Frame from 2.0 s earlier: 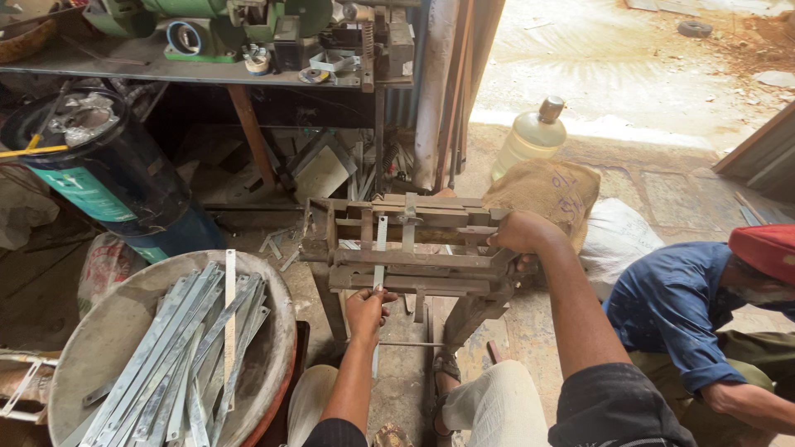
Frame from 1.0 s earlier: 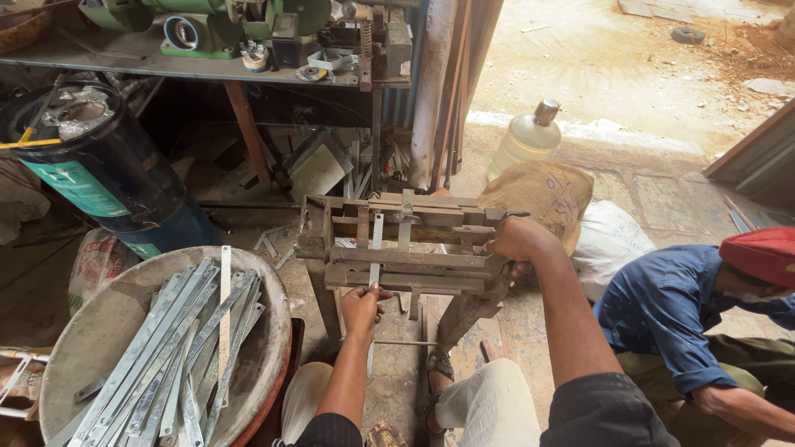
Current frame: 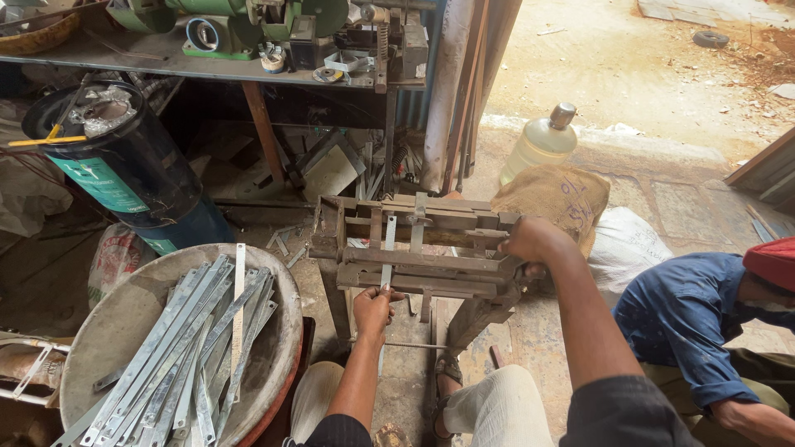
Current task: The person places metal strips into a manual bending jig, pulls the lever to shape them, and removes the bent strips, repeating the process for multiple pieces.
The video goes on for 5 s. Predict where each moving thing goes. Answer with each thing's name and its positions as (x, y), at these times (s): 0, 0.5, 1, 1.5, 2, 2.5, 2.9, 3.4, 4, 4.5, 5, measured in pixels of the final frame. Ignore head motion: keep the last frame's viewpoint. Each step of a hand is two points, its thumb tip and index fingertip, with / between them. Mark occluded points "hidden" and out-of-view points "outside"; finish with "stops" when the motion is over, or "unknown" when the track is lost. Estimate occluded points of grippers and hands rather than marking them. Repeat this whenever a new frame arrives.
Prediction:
flat metal strip with end holes: (386, 278) (386, 278) (387, 277) (386, 286) (386, 300) (395, 267) (354, 338) (382, 302) (381, 327) (381, 278) (391, 266)
jig clamping lever: (515, 246) (517, 240) (517, 239) (531, 236) (531, 236) (524, 238) stops
left hand: (387, 287)/(394, 293) (387, 285)/(394, 291) (388, 285)/(395, 291) (388, 282)/(392, 288) (357, 301)/(359, 281) (400, 273)/(394, 270) (364, 342)/(364, 335) (384, 326)/(394, 337) (380, 353)/(391, 363) (384, 294)/(392, 304) (391, 281)/(400, 289)
right hand: (502, 249)/(520, 261) (501, 243)/(519, 250) (502, 241)/(517, 249) (505, 280)/(519, 268) (511, 307)/(517, 295) (509, 237)/(520, 248) (507, 236)/(523, 241) (520, 243)/(529, 251) stops

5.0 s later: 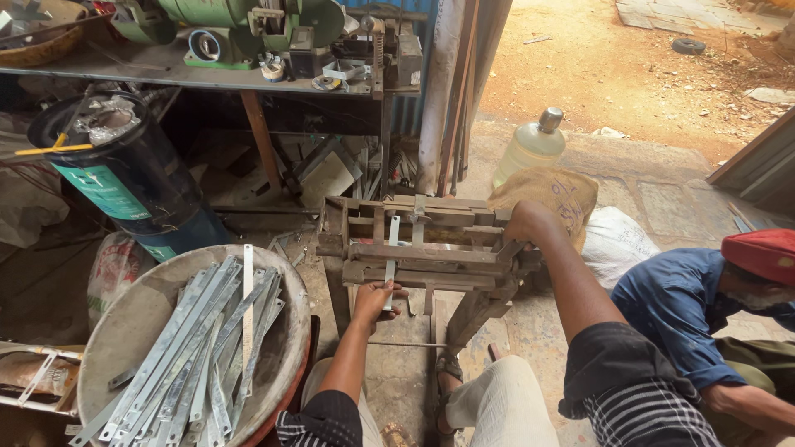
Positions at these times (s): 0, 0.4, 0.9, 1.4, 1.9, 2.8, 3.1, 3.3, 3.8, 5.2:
flat metal strip with end holes: (391, 264) (389, 263) (387, 259) (387, 262) (389, 261) (394, 276) (391, 251) (387, 238) (389, 282) (383, 272)
jig clamping lever: (518, 231) (518, 232) (516, 226) (515, 229) (515, 229) (539, 226) (523, 247) (513, 237) (516, 232) (519, 241)
jig hinged bending bar with handles: (421, 279) (421, 279) (421, 279) (421, 279) (421, 279) (435, 269) (421, 279) stops
left hand: (391, 280)/(400, 287) (390, 281)/(399, 287) (388, 278)/(397, 284) (389, 279)/(397, 284) (390, 280)/(398, 283) (364, 273)/(373, 276) (386, 274)/(399, 266) (392, 255)/(405, 267) (386, 302)/(401, 321) (386, 275)/(395, 285)
right hand: (510, 241)/(521, 242) (510, 240)/(522, 241) (509, 234)/(519, 235) (509, 237)/(520, 238) (508, 237)/(519, 239) (504, 308)/(514, 287) (516, 263)/(517, 263) (501, 241)/(511, 249) (503, 238)/(510, 248) (514, 244)/(523, 251)

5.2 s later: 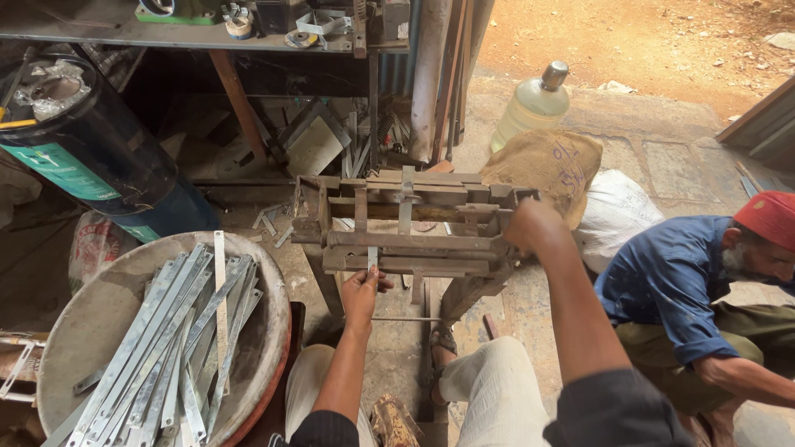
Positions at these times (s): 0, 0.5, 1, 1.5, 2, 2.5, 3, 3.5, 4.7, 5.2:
flat metal strip with end holes: (373, 261) (374, 273) (374, 274) (374, 269) (374, 266) (373, 272) (375, 279) (375, 279) (377, 266) (374, 271)
left hand: (375, 265)/(385, 275) (377, 276)/(388, 288) (377, 281)/(387, 288) (376, 277)/(385, 284) (377, 274)/(387, 281) (381, 280)/(358, 289) (365, 252)/(379, 235) (373, 251)/(366, 218) (380, 271)/(393, 277) (376, 285)/(390, 288)
right hand: (516, 231)/(525, 238) (512, 248)/(522, 250) (511, 237)/(519, 238) (517, 230)/(524, 236) (519, 231)/(523, 237) (514, 227)/(521, 236) (515, 226)/(523, 236) stops

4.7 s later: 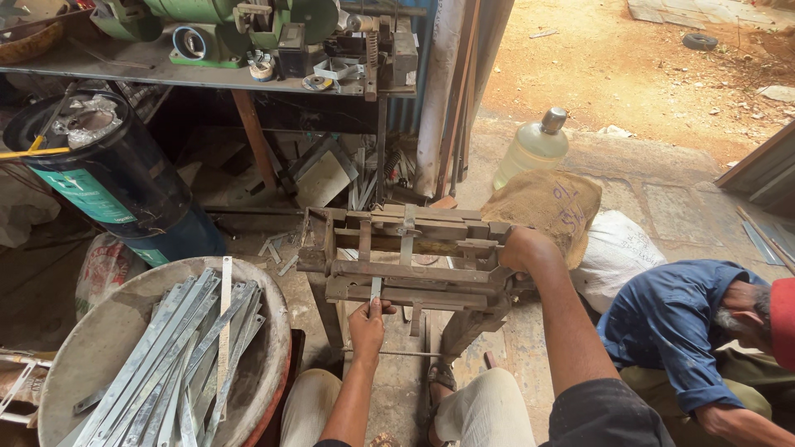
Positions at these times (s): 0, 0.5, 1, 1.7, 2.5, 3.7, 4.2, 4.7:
flat metal strip with end holes: (375, 293) (372, 298) (362, 294) (364, 290) (362, 289) (360, 312) stops
jig clamping lever: (514, 256) (512, 256) (515, 257) (517, 254) (516, 264) (512, 282) stops
left hand: (378, 298)/(390, 304) (374, 311)/(386, 315) (366, 301)/(379, 307) (364, 296)/(377, 307) (365, 293)/(375, 304) (364, 308)/(374, 322) stops
right hand: (513, 257)/(514, 266) (511, 260)/(514, 270) (509, 259)/(515, 268) (513, 259)/(519, 269) (515, 268)/(521, 271) (502, 280)/(508, 279) stops

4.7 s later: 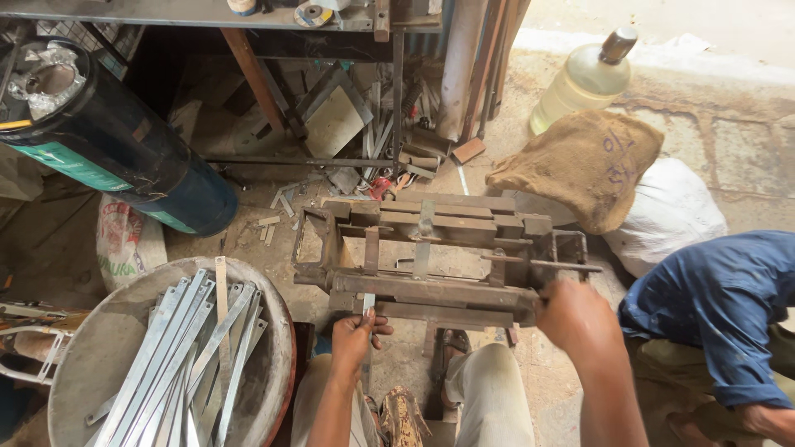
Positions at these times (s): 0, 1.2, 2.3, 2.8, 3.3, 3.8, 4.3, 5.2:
flat metal strip with end holes: (369, 305) (383, 297) (466, 366) (594, 440) hidden hidden hidden hidden
jig clamping lever: (551, 305) (553, 287) (553, 276) (550, 281) (544, 273) (560, 268) (557, 287) (557, 283)
left hand: (372, 308)/(385, 322) (387, 301)/(397, 313) (470, 399)/(466, 387) outside/(586, 437) (257, 378)/(239, 365) (182, 378)/(169, 373) (177, 396)/(174, 390) (333, 364)/(342, 373)
right hand: (541, 305)/(547, 305) (551, 284)/(555, 289) (540, 275)/(548, 278) (548, 281)/(552, 277) (537, 273)/(545, 282) (556, 273)/(567, 281) (551, 288)/(564, 299) (544, 281)/(555, 290)

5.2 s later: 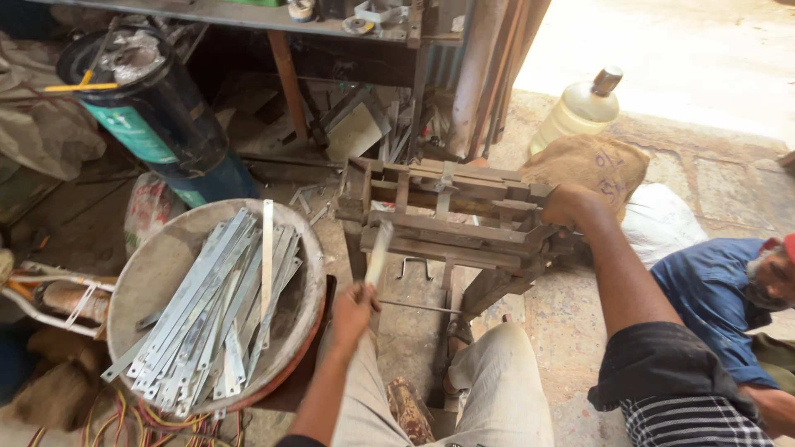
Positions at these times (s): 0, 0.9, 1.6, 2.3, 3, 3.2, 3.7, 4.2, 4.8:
flat metal strip with end holes: (376, 261) (415, 243) (421, 236) (420, 237) (435, 243) (435, 243) (436, 275) (426, 280) (428, 221)
left hand: (371, 283)/(377, 292) (399, 258)/(409, 265) (406, 251)/(414, 257) (405, 251)/(414, 256) (380, 258)/(385, 251) (385, 262)/(392, 238) (402, 291)/(392, 277) (404, 299)/(414, 301) (410, 244)/(417, 259)
right hand: (546, 221)/(555, 229) (543, 221)/(551, 231) (547, 220)/(554, 229) (546, 218)/(552, 226) (522, 292)/(537, 272) (535, 263)/(543, 254) (540, 223)/(552, 232) stops

